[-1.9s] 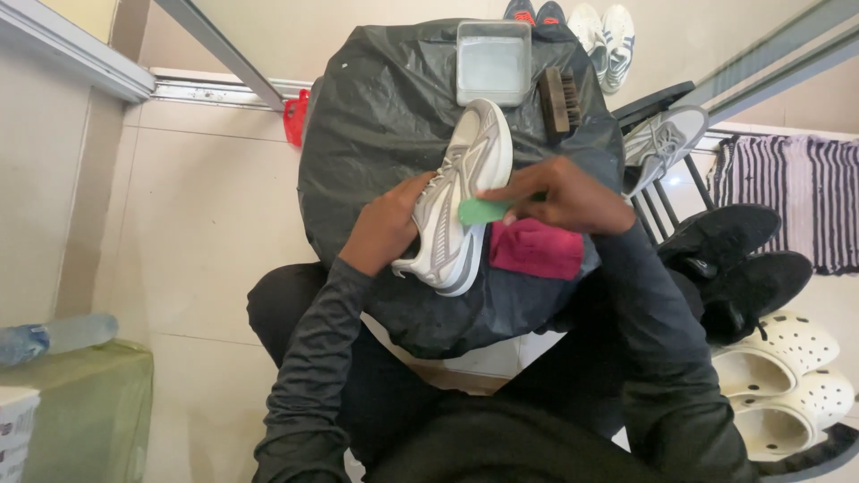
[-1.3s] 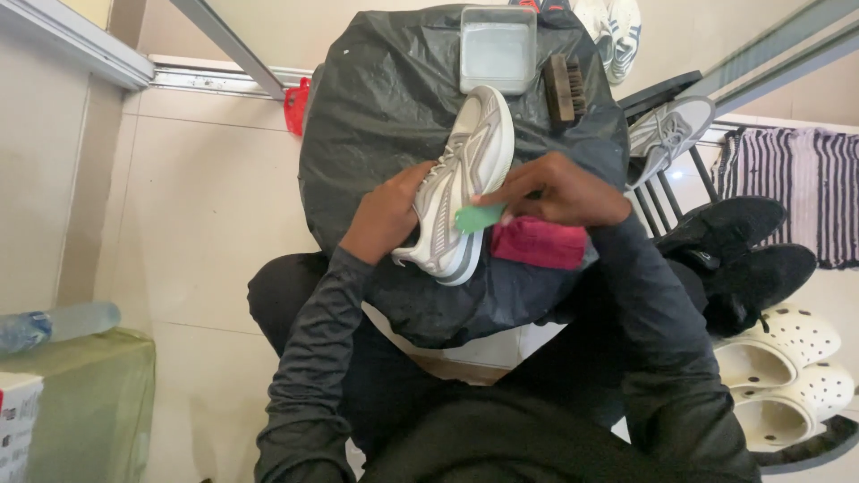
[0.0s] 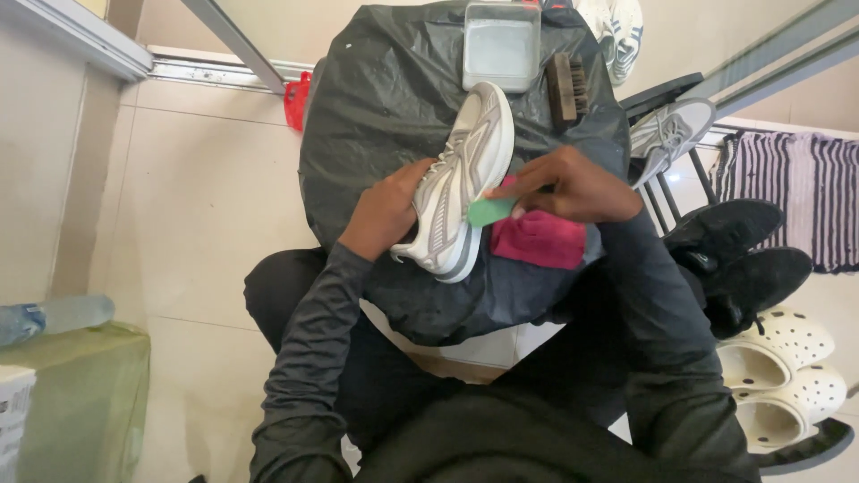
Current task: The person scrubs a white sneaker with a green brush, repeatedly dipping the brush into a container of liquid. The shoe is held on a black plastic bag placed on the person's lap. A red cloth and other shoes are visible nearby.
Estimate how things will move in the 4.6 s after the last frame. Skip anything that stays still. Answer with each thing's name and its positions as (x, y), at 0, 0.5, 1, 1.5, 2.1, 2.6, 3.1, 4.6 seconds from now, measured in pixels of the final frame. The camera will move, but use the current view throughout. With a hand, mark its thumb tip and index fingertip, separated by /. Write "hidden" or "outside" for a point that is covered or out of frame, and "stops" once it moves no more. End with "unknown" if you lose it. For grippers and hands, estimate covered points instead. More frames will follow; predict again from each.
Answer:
green brush: (506, 207) (495, 210) (489, 225) (489, 221) (526, 134) (490, 185) (514, 131) (530, 137)
right hand: (511, 220)/(488, 201) (500, 221)/(480, 203) (492, 234)/(471, 215) (492, 228)/(471, 210) (536, 144)/(526, 116) (488, 195)/(478, 173) (519, 142)/(514, 121) (529, 149)/(523, 121)

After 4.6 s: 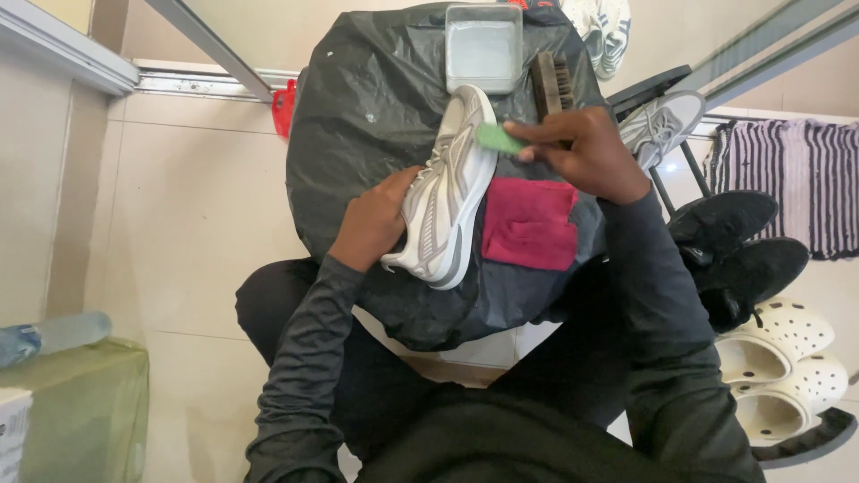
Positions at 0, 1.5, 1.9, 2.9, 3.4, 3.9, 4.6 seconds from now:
green brush: (514, 144) (509, 60) (503, 61) (514, 55) (529, 82) (523, 144) (520, 140)
left hand: (405, 197)/(421, 171) (404, 202)/(438, 153) (393, 212)/(442, 153) (400, 209)/(445, 161) (398, 194)/(438, 165) (436, 205)/(437, 164) (425, 197)/(432, 160)
right hand: (513, 155)/(505, 127) (524, 83)/(516, 60) (519, 80)/(508, 62) (537, 79)/(522, 50) (539, 102)/(537, 71) (526, 147)/(529, 129) (525, 149)/(528, 131)

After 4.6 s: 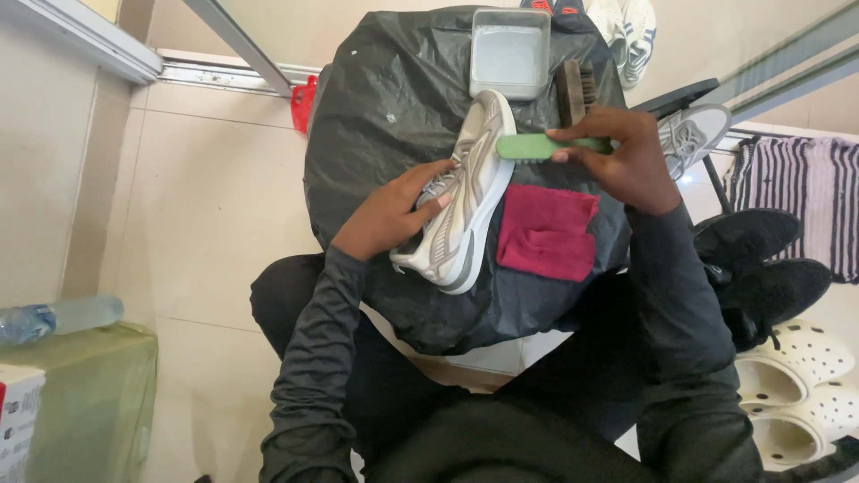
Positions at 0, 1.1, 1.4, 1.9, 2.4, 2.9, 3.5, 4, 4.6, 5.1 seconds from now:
green brush: (545, 146) (536, 153) (532, 157) (525, 190) (531, 165) (544, 161) (548, 148) (538, 157) (531, 168) (534, 120)
right hand: (549, 156)/(553, 138) (541, 160)/(545, 151) (540, 167)/(542, 150) (525, 197)/(526, 180) (535, 175)/(537, 161) (548, 167)/(551, 150) (550, 158)/(556, 141) (540, 162)/(542, 148) (530, 175)/(537, 159) (536, 127)/(542, 112)

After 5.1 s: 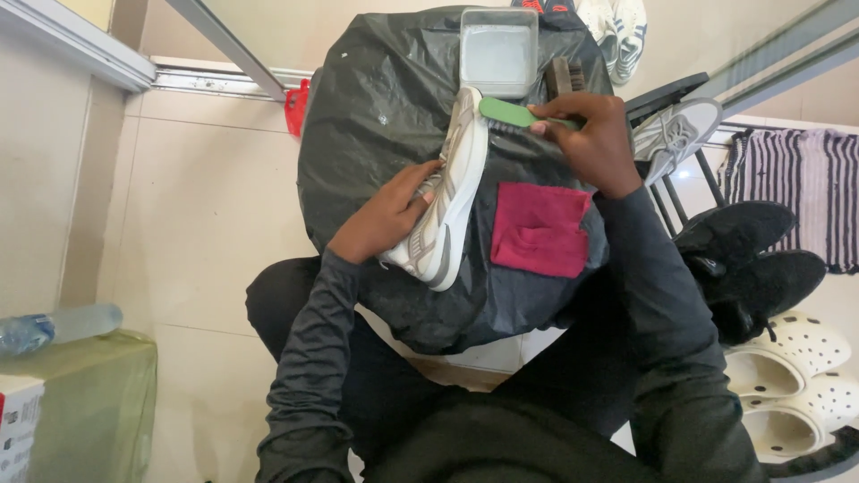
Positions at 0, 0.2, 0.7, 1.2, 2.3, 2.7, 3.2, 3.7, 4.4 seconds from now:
green brush: (525, 117) (523, 106) (526, 111) (527, 106) (520, 173) (520, 137) (509, 181) (514, 170) (521, 146)
left hand: (431, 193)/(441, 161) (431, 192)/(440, 162) (431, 192)/(440, 161) (433, 192)/(440, 161) (431, 194)/(442, 163) (429, 193)/(441, 161) (430, 194)/(443, 162) (436, 196)/(444, 163) (423, 174)/(441, 162)
right hand: (526, 124)/(532, 108) (525, 113)/(530, 101) (529, 120)/(533, 105) (531, 112)/(533, 101) (519, 179)/(521, 164) (523, 148)/(527, 136) (511, 187)/(511, 174) (515, 181)/(519, 166) (523, 153)/(527, 141)

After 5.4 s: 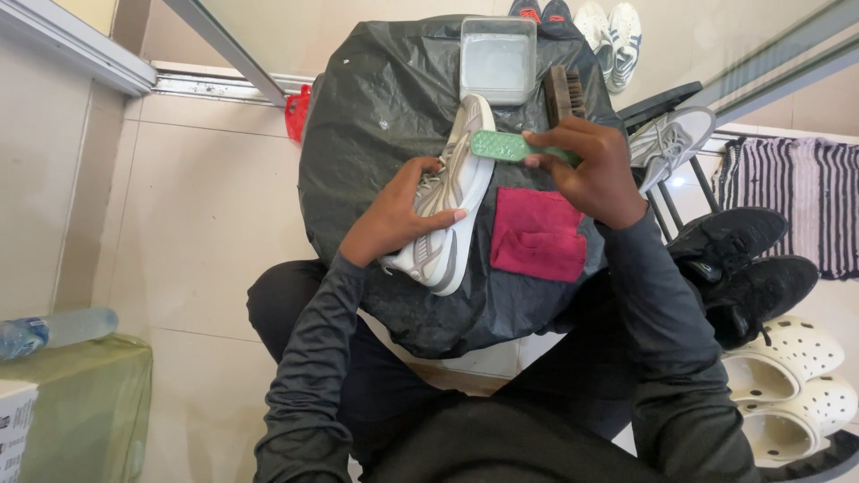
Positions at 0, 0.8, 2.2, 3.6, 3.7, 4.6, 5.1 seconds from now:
green brush: (522, 148) (522, 150) (521, 173) (520, 163) (521, 155) stops
right hand: (523, 157)/(527, 144) (523, 160)/(531, 150) (523, 185)/(528, 172) (520, 172)/(524, 159) (523, 169)/(530, 156) (521, 163)/(526, 151) (522, 163)/(522, 149)

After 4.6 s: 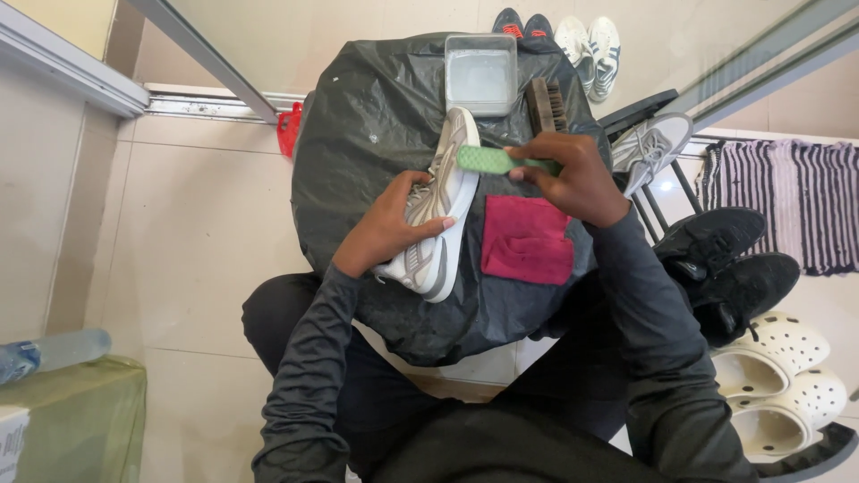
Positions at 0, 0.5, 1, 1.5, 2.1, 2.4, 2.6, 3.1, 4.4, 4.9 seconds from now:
green brush: (506, 162) (505, 164) (506, 169) (508, 183) (507, 191) (508, 166) (506, 184) (508, 192) (517, 166) (506, 190)
right hand: (505, 172)/(510, 161) (506, 172)/(506, 159) (507, 180)/(510, 169) (507, 187)/(509, 177) (507, 192)/(510, 179) (509, 174)/(512, 163) (504, 190)/(506, 179) (505, 198)/(509, 187) (519, 174)/(521, 166) (504, 196)/(507, 184)

